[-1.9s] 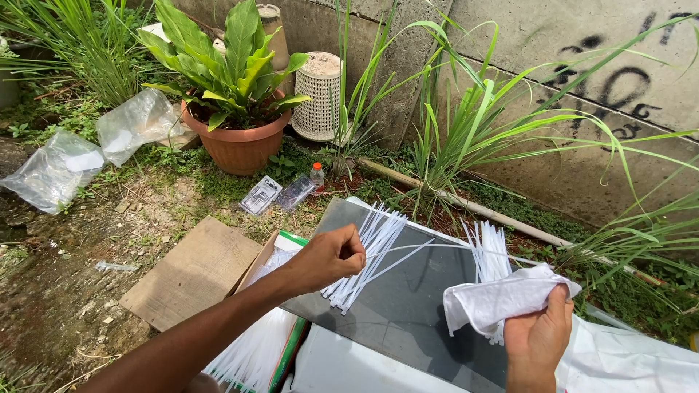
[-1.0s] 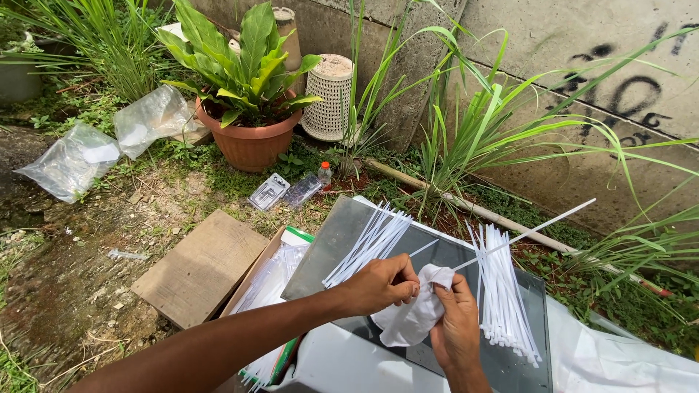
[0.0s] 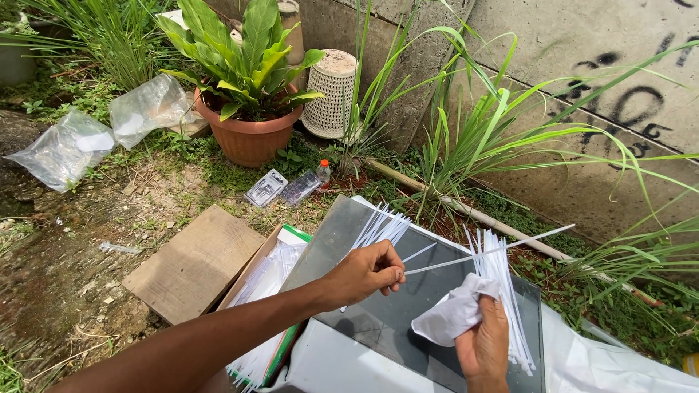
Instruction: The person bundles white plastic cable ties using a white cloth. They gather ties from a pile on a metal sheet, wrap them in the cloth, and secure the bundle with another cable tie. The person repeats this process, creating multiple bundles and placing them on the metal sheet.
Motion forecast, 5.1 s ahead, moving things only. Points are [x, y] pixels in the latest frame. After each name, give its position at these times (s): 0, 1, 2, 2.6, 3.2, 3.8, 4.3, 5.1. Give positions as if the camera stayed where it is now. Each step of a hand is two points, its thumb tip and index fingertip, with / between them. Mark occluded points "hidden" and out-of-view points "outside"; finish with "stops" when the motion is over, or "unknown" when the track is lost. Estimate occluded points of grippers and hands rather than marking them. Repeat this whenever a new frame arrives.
white cloth with black writing: [454, 311] [404, 322] [447, 324] [404, 331] [415, 326] [409, 336] [454, 305] [444, 303]
white cable tie: [486, 253] [511, 255] [435, 246] [499, 279] [493, 274] [484, 244] [503, 273] [492, 272]
left hand: [400, 272]/[399, 276] [414, 295]/[410, 294] [375, 257]/[367, 260] [414, 299]/[409, 303] [415, 302]/[411, 306] [411, 310]/[410, 309] [406, 295]/[400, 290] [399, 285]/[397, 285]
right hand: [483, 292]/[483, 279] [422, 289]/[420, 290] [481, 298]/[478, 292] [418, 301]/[419, 301] [437, 296]/[440, 296] [420, 303]/[421, 301] [491, 275]/[495, 273] [488, 272]/[490, 275]

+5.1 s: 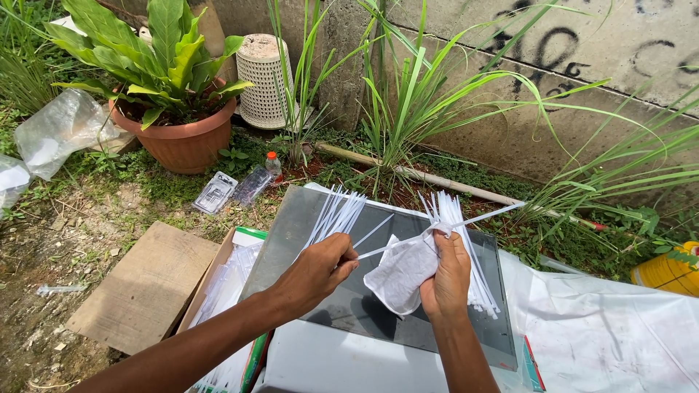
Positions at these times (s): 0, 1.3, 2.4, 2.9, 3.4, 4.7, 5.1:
white cloth with black writing: [402, 271] [419, 267] [393, 274] [402, 273] [435, 295] [416, 303] [417, 303]
white cable tie: [439, 231] [419, 246] [428, 228] [422, 241] [328, 205] hidden hidden
left hand: [353, 263]/[351, 263] [331, 265]/[327, 270] [360, 287]/[358, 286] [344, 284]/[340, 286] [290, 255]/[285, 260] [326, 291]/[319, 262] [312, 277]/[320, 268]
right hand: [437, 232]/[439, 235] [473, 233]/[469, 238] [418, 235]/[415, 239] [440, 231]/[440, 236] [449, 261]/[448, 266] [373, 306]/[373, 307] [373, 306]/[373, 308]

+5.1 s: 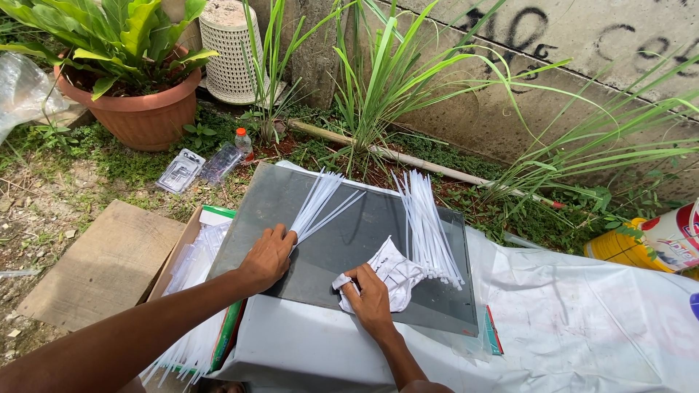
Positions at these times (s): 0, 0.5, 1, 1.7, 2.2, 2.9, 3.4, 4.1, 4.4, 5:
white cloth with black writing: [387, 276] [387, 276] [386, 277] [385, 276] [387, 276] [385, 276] [385, 276] [369, 283] [366, 285] [340, 237]
white cable tie: hidden hidden hidden hidden hidden hidden [172, 296] [198, 266] [288, 270] [323, 295]
loose bunch of white cable ties: [309, 215] [308, 216] [304, 218] [304, 220] [297, 228] stops
left hand: [284, 255]/[292, 245] [288, 277]/[297, 254] [276, 274]/[284, 261] [272, 283]/[295, 251] [212, 271]/[206, 270] [195, 327]/[198, 314] [149, 310]/[153, 307] [195, 266]/[194, 268] [281, 285]/[282, 282] [321, 303]/[324, 301]
right hand: [344, 281]/[345, 282] [345, 282]/[345, 281] [345, 282]/[344, 282] [345, 283]/[344, 283] [342, 285]/[339, 280] [338, 291]/[332, 274] [339, 292]/[333, 275] [375, 271]/[385, 263] [371, 273]/[377, 270] [373, 230]/[370, 235]

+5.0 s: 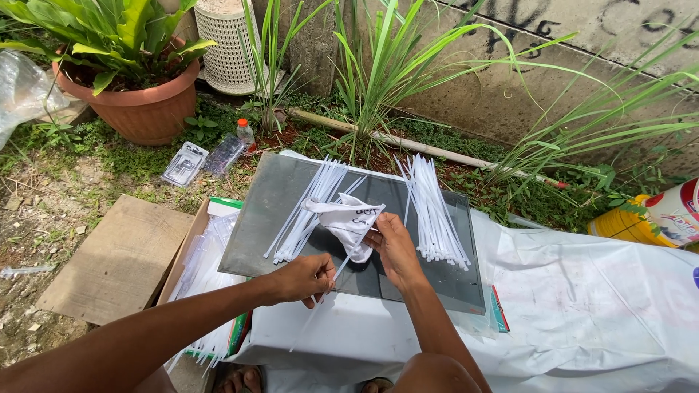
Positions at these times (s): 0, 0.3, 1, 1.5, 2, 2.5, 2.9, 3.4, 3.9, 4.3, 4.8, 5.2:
white cloth with black writing: [347, 222] [343, 227] [356, 229] [355, 229] [341, 251] [331, 267] [329, 269] [329, 272] [328, 271] [353, 260] [357, 221] [363, 199]
white cable tie: [333, 278] [344, 269] [343, 252] [340, 264] [350, 262] [351, 264] [366, 286] [355, 262] [341, 252] [298, 127] [389, 175] [393, 158]
left hand: [332, 286]/[334, 284] [337, 283]/[339, 281] [339, 267]/[340, 265] [341, 277]/[345, 264] [345, 285]/[342, 291] [330, 227]/[331, 228] [336, 235]/[333, 238] [315, 217]/[311, 217] [305, 189]/[303, 188] [206, 112]/[202, 118] [351, 215]/[348, 217] [348, 229]/[348, 230]
right hand: [380, 214]/[377, 219] [377, 219]/[372, 219] [396, 221]/[393, 221] [379, 228]/[380, 219] [347, 242]/[342, 239] [342, 251]/[338, 250] [338, 245]/[333, 246] [341, 248]/[339, 251] [338, 251]/[338, 253] [378, 246]/[371, 243] [360, 203]/[356, 202] [382, 183]/[379, 177]

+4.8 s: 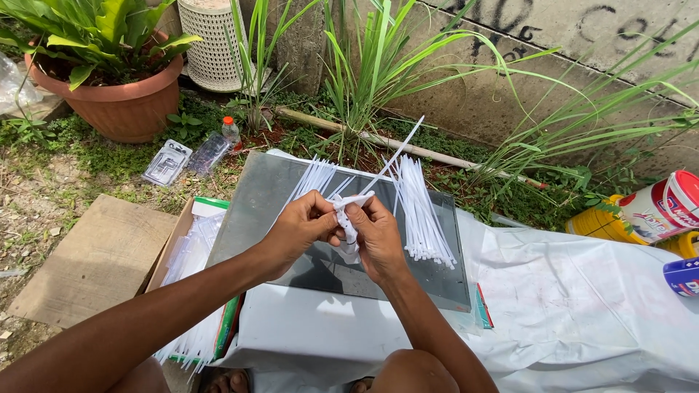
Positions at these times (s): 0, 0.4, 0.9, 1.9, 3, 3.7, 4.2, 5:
white cloth with black writing: [346, 222] [352, 199] [363, 193] [349, 191] [336, 210] [343, 197] [406, 164] [388, 179]
white cable tie: [378, 176] [382, 158] [403, 169] [397, 176] [398, 145] [374, 171] [383, 186] [379, 193]
left hand: [341, 215]/[337, 217] [338, 230]/[337, 230] [337, 245]/[336, 246] [332, 249]/[331, 249] [327, 228]/[323, 226] [306, 234]/[303, 232] [303, 246]/[304, 243] [308, 239]/[306, 240]
right hand: [349, 203]/[346, 202] [371, 184]/[367, 177] [386, 191]/[380, 185] [381, 187]/[376, 179] [336, 206]/[332, 205] [354, 195]/[352, 186] [424, 159]/[424, 151] [412, 169]/[408, 159]

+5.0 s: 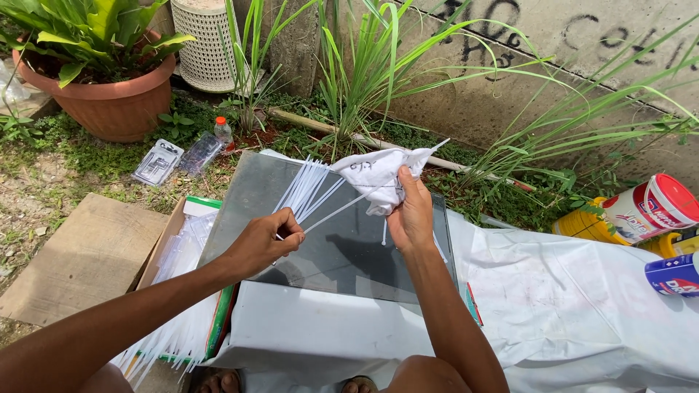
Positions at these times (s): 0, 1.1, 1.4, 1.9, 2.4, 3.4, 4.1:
white cloth with black writing: [380, 177] [337, 263] [337, 263] [337, 263] [337, 263] [328, 261] [336, 258]
loose bunch of white cable ties: [299, 196] [299, 196] [301, 207] [297, 209] [301, 205] [294, 213] [294, 213]
left hand: [301, 236]/[299, 238] [251, 245]/[249, 242] [262, 242]/[259, 229] [270, 250]/[265, 227] [282, 261]/[286, 231] [183, 279]/[177, 279] [157, 311]/[157, 308]
right hand: [403, 168]/[399, 159] [380, 230]/[379, 220] [396, 230]/[398, 219] [406, 233]/[404, 222] [306, 235]/[313, 219] [323, 273]/[324, 256] [318, 279]/[319, 257]

